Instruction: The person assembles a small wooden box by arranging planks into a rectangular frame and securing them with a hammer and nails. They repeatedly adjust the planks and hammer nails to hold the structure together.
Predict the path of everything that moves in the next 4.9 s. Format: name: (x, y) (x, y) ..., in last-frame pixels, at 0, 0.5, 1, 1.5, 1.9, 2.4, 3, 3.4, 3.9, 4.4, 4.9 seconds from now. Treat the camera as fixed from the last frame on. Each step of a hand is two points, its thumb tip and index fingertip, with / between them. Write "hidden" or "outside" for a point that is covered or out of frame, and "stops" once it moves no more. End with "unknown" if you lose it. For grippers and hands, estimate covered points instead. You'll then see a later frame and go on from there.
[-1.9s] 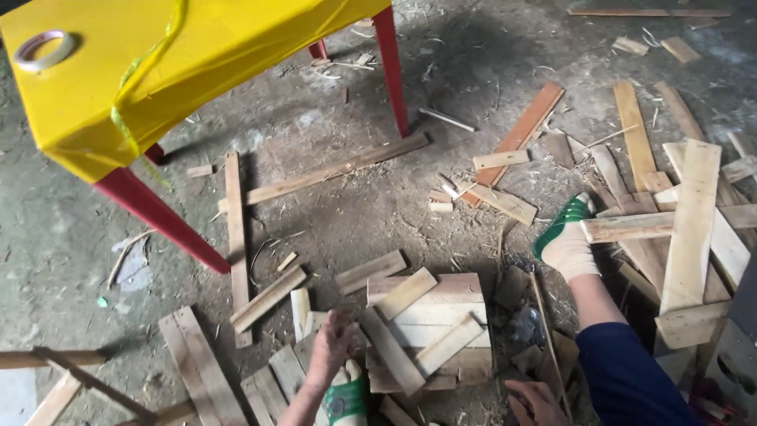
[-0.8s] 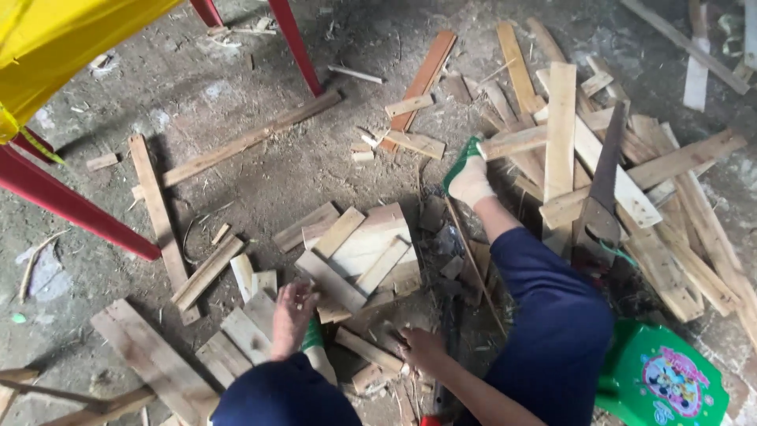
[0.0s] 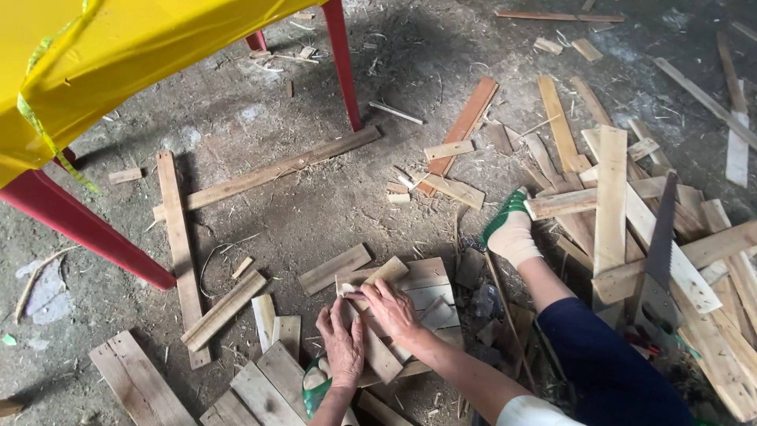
U-shaped frame of three planks: (384, 331) (382, 330) (381, 331) (378, 334) (379, 335) (376, 328) (370, 328) (370, 328) (372, 324) (451, 275) (460, 271)
short brown plank: (335, 269) (335, 269) (335, 269) (335, 269) (335, 269) (335, 269) (332, 267) (333, 259) (298, 277) (277, 280) (284, 276)
small hammer: (352, 291) (346, 290) (353, 289) (375, 265) (381, 263) (398, 295) (425, 411) (425, 410) stops
left hand: (360, 320)/(338, 299) (360, 319)/(333, 299) (359, 319)/(331, 297) (358, 318)/(331, 298) (356, 319)/(329, 299) (354, 319)/(328, 298) (310, 303)/(303, 276) (319, 292)/(306, 266) (314, 318)/(297, 307) (293, 326)/(278, 312) (300, 324)/(284, 309)
right hand: (368, 297)/(366, 289) (356, 298)/(351, 284) (365, 291)/(358, 282) (383, 270)/(378, 277) (390, 268)/(389, 263) (400, 314)/(400, 314) (437, 422)/(434, 410) (415, 389)/(418, 382) (370, 368)/(380, 331) (495, 309)/(469, 292) (505, 306)/(475, 286)

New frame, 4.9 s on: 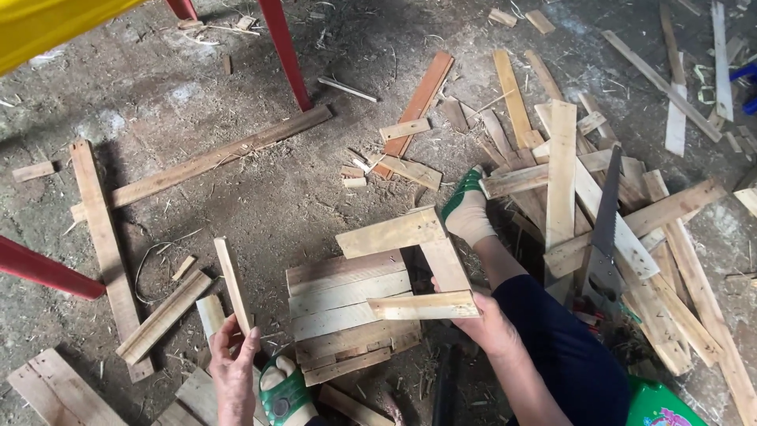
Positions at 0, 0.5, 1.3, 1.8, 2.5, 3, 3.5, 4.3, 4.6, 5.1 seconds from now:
U-shaped frame of three planks: (426, 265) (371, 306) (359, 331) (359, 331) (359, 331) (359, 331) stops
short brown plank: (233, 288) (238, 290) (353, 309) (380, 289) (377, 284) (373, 284) (369, 291) (358, 293) stops
left hand: (257, 335)/(239, 319) (261, 339)/(236, 318) (321, 348)/(320, 304) (314, 320)/(304, 291) (297, 381)/(297, 373) (356, 377)/(349, 332) (352, 367)/(354, 331) stops
right hand: (471, 300)/(441, 282) (406, 343)/(391, 309) (410, 319)/(409, 301) (423, 294)/(419, 287) (394, 239)/(383, 232) (382, 241)/(372, 234) (374, 250)/(364, 247) (364, 366)/(368, 320) (369, 360)/(366, 320) (373, 361)/(370, 326)

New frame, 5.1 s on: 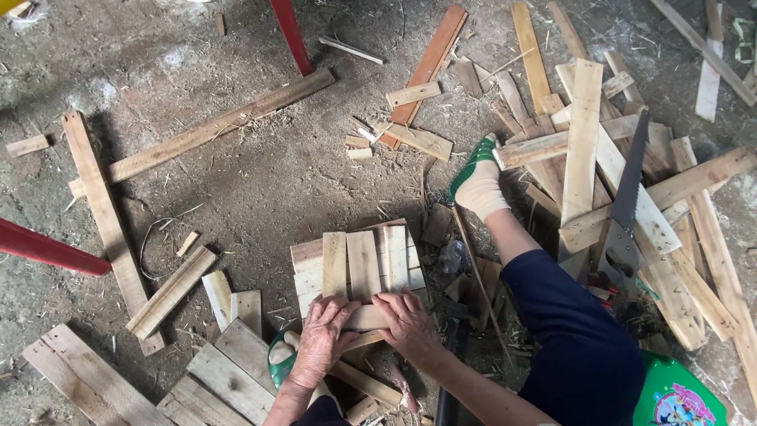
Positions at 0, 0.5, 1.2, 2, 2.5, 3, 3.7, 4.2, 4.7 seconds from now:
U-shaped frame of three planks: (365, 308) (371, 307) (371, 306) (371, 306) (365, 307) (360, 309) (364, 306) (365, 304) (357, 288)
left hand: (355, 339)/(357, 303) (357, 337)/(359, 301) (353, 333)/(357, 297) (355, 334)/(358, 298) (357, 335)/(356, 297) (351, 335)/(353, 297) (351, 336)/(352, 298) (353, 335)/(350, 294) (344, 318)/(330, 289)
right hand: (378, 330)/(374, 296) (366, 261)/(365, 225) (370, 258)/(371, 227) (369, 259)/(369, 227) (354, 287)/(364, 239) (358, 293)/(351, 253) (367, 284)/(354, 258) (380, 304)/(377, 271) (436, 284)/(433, 259)

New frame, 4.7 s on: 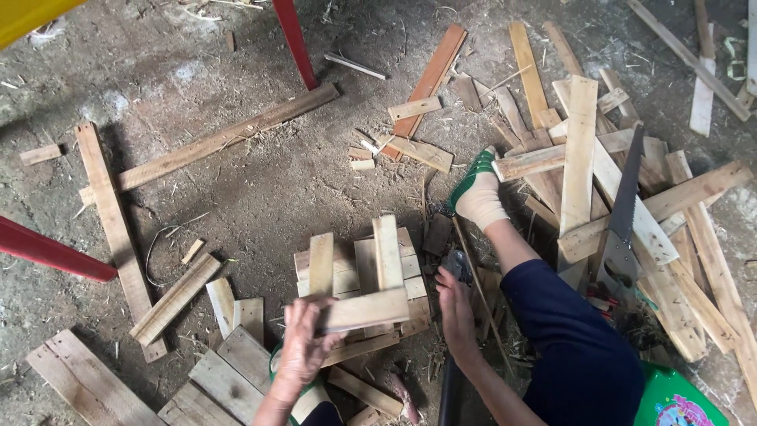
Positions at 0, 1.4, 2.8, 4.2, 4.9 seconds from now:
U-shaped frame of three planks: (361, 301) (328, 301) (334, 302) (335, 319) (345, 323)
short brown plank: (368, 266) (400, 275) (403, 288) (356, 294) (356, 295)
left hand: (347, 331)/(334, 301) (305, 335)/(303, 331) (326, 330)/(308, 311) (329, 335)/(307, 311) (313, 324)/(308, 322)
right hand: (439, 298)/(436, 273) (409, 322)/(412, 286) (438, 328)/(438, 289) (393, 300)/(375, 273) (414, 295)/(407, 277)

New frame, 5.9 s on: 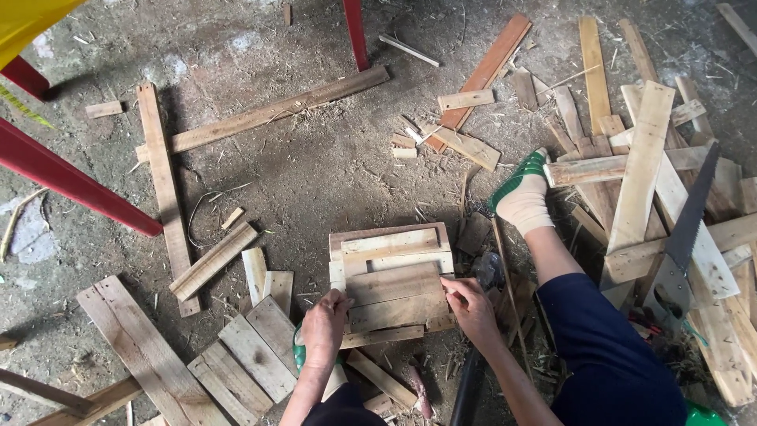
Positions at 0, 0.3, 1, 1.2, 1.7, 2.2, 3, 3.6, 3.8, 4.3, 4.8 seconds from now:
square panel of joined planks: (248, 359) (248, 359) (248, 359) (248, 359) (230, 350) (297, 285) (260, 275) (311, 199) stops
short pale plank: (278, 288) (278, 288) (278, 288) (278, 288) (278, 288) (278, 288) (278, 288) (278, 288) (272, 312) (251, 300) (404, 250)
left hand: (346, 303)/(345, 305) (346, 305)/(343, 304) (252, 388)/(227, 405) (254, 386)/(253, 393) (201, 373)/(204, 369) (253, 314)/(263, 312) (222, 299)/(229, 298) (251, 282)/(245, 281) (285, 341)/(251, 325) (258, 339)/(227, 319) (365, 279)/(366, 243)
right hand: (449, 299)/(443, 280) (448, 298)/(444, 278) (500, 202)/(517, 190) (507, 200)/(513, 211) (521, 207)/(534, 221) (436, 354)/(428, 336) (517, 228)/(523, 226) (516, 188)/(524, 199) (505, 174)/(512, 184) (517, 195)/(497, 205) (545, 146)/(532, 144)

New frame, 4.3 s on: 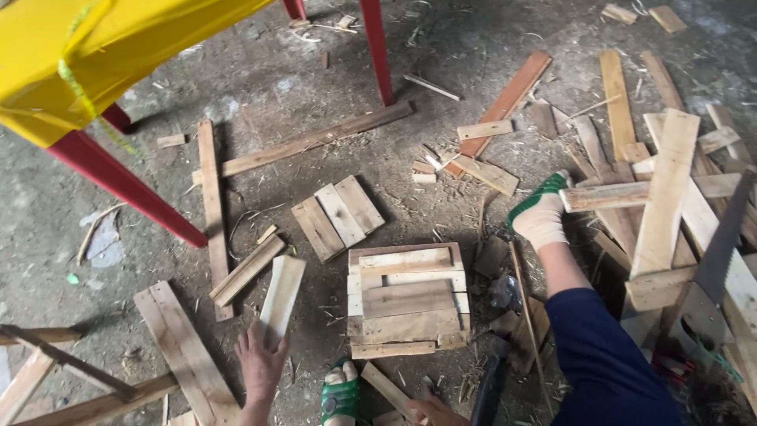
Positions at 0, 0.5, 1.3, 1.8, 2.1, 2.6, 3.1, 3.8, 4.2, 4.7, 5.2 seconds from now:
short pale plank: (280, 299) (416, 263) (406, 271) (406, 269) (405, 271) (406, 268) (405, 270) (407, 273) (379, 268) (256, 299) (266, 291)
left hand: (286, 338)/(261, 317) (384, 289)/(386, 256) (351, 286)/(351, 280) (357, 279)/(360, 278) (355, 282)/(357, 279) (358, 281)/(358, 280) (357, 279)/(359, 282) (359, 280)/(361, 284) (330, 280)/(332, 283) (230, 340)/(233, 339) (337, 350)/(335, 342)
right hand: (532, 215)/(512, 224) (565, 168)/(553, 166) (518, 209)/(513, 213) (453, 284)/(455, 266) (454, 286)/(452, 266) (458, 283)/(453, 267) (446, 295)/(454, 285) (456, 293)/(460, 290) (462, 288)/(464, 286) (461, 292)/(464, 283) (450, 298)/(458, 270)

